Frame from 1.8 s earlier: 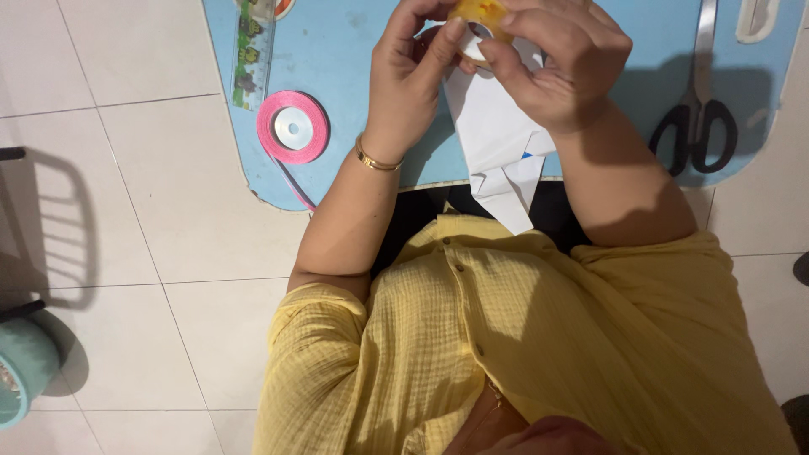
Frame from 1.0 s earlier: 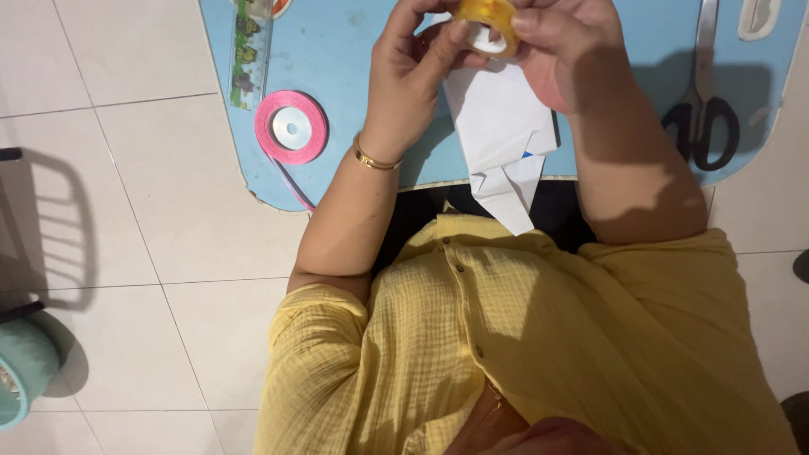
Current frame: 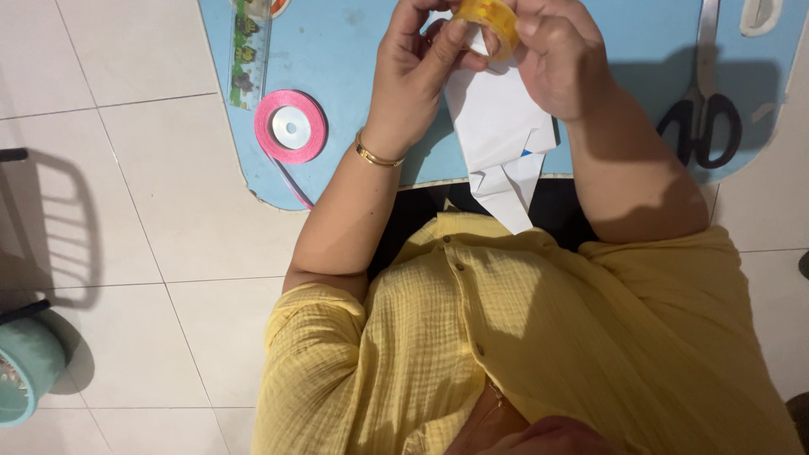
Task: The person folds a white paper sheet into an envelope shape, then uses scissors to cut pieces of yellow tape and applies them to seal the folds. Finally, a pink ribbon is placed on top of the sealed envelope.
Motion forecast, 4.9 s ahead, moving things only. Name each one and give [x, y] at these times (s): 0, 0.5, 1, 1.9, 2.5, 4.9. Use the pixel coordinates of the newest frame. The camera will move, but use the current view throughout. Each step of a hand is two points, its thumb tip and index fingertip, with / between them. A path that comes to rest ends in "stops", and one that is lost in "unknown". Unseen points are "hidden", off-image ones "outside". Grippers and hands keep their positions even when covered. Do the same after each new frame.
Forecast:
yellow tape roll: [487, 29] [485, 26] [484, 28] [472, 18] [474, 23] [466, 28]
left hand: [460, 28]/[461, 6] [457, 28]/[457, 4] [459, 31]/[460, 5] [441, 16]/outside [445, 22]/outside [439, 27]/outside
right hand: [533, 27]/[503, 47] [535, 38]/[496, 48] [533, 28]/[509, 55] [533, 10]/outside [517, 19]/outside [525, 10]/outside

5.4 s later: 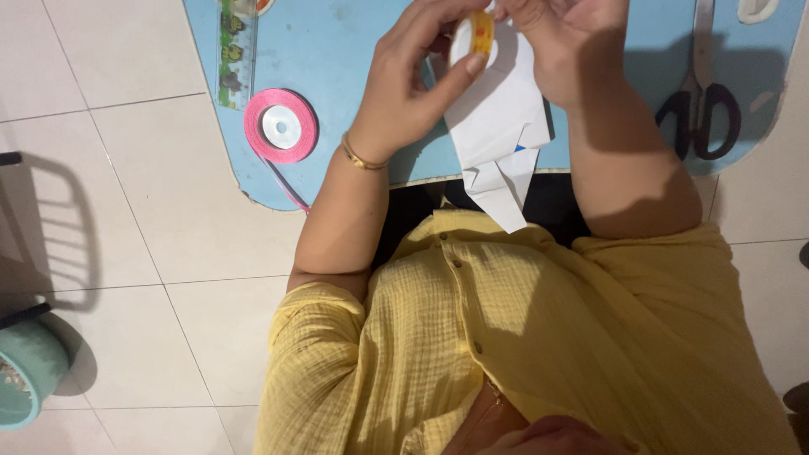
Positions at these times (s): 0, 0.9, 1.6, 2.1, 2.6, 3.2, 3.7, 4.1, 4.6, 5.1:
yellow tape roll: [474, 40] [460, 56] [460, 61] [459, 50] [465, 74] [480, 84] [471, 92] [468, 97] [473, 93] [478, 97]
left hand: [478, 62]/[471, 15] [471, 62]/[472, 19] [468, 69]/[454, 2] [468, 66]/[452, 17] [469, 80]/[463, 15] [486, 92]/[490, 41] [464, 55]/[474, 51] [452, 46]/[462, 42] [482, 94]/[480, 40] [487, 102]/[475, 19]

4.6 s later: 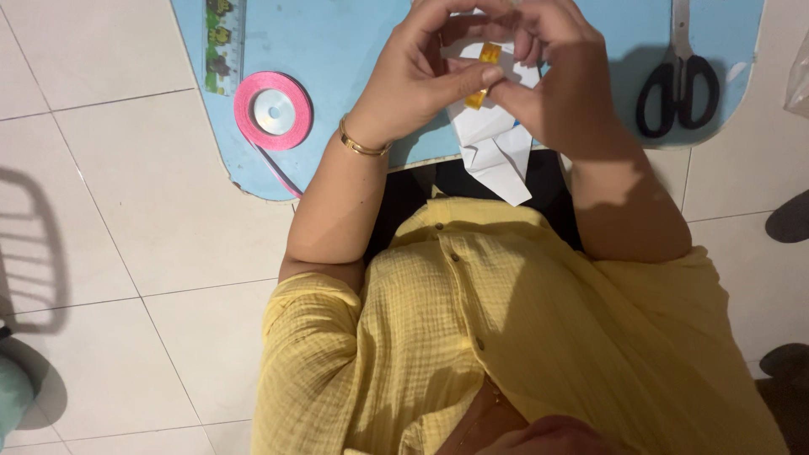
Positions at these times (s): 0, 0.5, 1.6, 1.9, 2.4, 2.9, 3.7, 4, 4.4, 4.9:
yellow tape roll: [483, 73] [487, 80] [485, 90] [487, 94] [489, 99] [490, 100] [494, 101] [494, 103] [489, 101] [399, 87]
black-handled scissors: [680, 58] [679, 62] [704, 94] [656, 126] [644, 117] [640, 114] [637, 107] [635, 109] [674, 66] [628, 64]
left hand: [493, 74]/[493, 19] [495, 83]/outside [494, 93]/[486, 15] [495, 98]/[494, 19] [504, 104]/[511, 38] [504, 109]/[512, 41] [505, 111]/[516, 47] [504, 110]/[511, 43] [497, 115]/[496, 33] [427, 90]/[385, 23]
right hand: [492, 72]/[510, 32] [673, 109]/[702, 72] [677, 131]/[705, 87] [663, 174]/[658, 117] [658, 150]/[641, 105] [657, 136]/[642, 104] [652, 139]/[643, 97] [661, 135]/[648, 101] [662, 101]/[679, 67] [616, 92]/[639, 68]

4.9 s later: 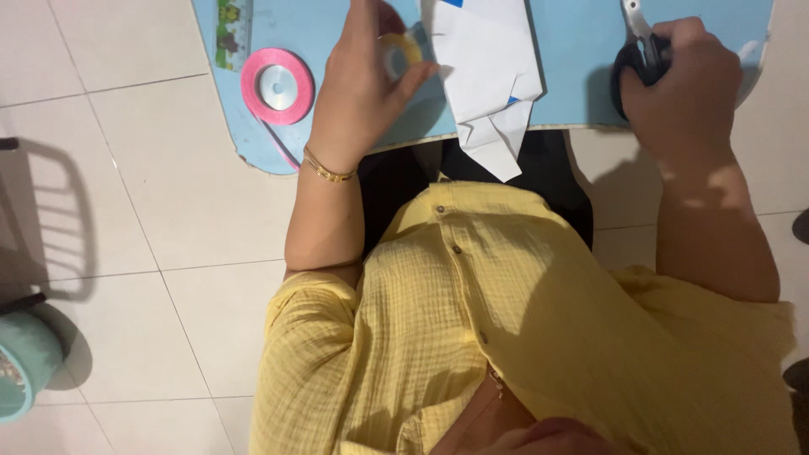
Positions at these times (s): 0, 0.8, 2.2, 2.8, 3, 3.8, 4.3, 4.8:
yellow tape roll: [398, 59] [362, 60] [355, 56] stops
black-handled scissors: [642, 38] [604, 35] [582, 23] stops
folded white paper packet: [488, 61] [488, 61] [466, 44] [464, 50] [465, 52] [477, 47] stops
left hand: [431, 66]/outside [392, 64]/outside [456, 83]/outside [453, 63]/outside [456, 64]/outside [459, 66]/outside [458, 65]/[440, 0] [458, 63]/outside
right hand: [632, 71]/[658, 44] [598, 69]/[621, 41] [464, 50]/[471, 41] [462, 37]/[479, 21] [464, 39]/[480, 24] outside unknown

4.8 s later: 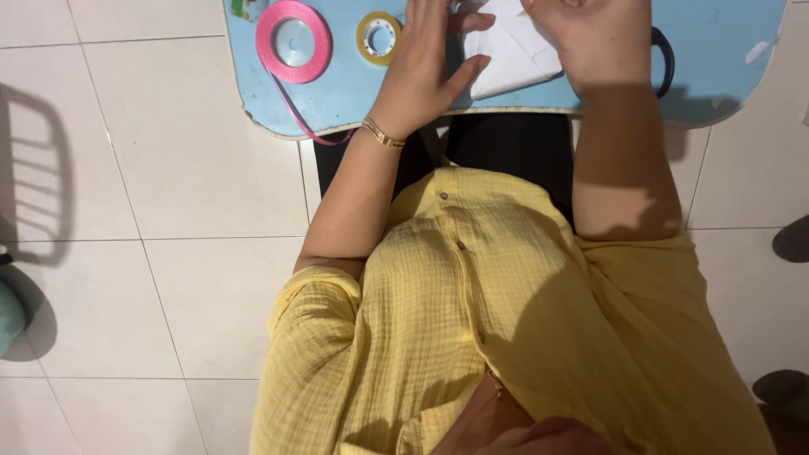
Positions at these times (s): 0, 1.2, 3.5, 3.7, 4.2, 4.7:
folded white paper packet: [509, 42] [504, 47] [509, 45] [505, 37] [499, 27] [507, 22]
left hand: [484, 57]/outside [486, 58]/outside [488, 59]/outside [484, 48]/outside [486, 39]/outside [481, 43]/outside
right hand: outside [499, 7]/[522, 14] outside outside [517, 12]/outside [519, 30]/outside

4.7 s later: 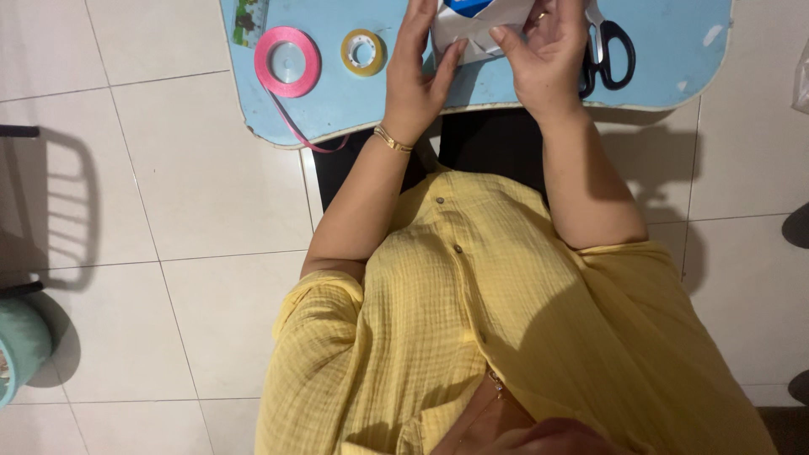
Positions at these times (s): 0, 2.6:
left hand: [459, 44]/outside [484, 15]/[479, 0]
right hand: [492, 30]/outside [514, 14]/outside

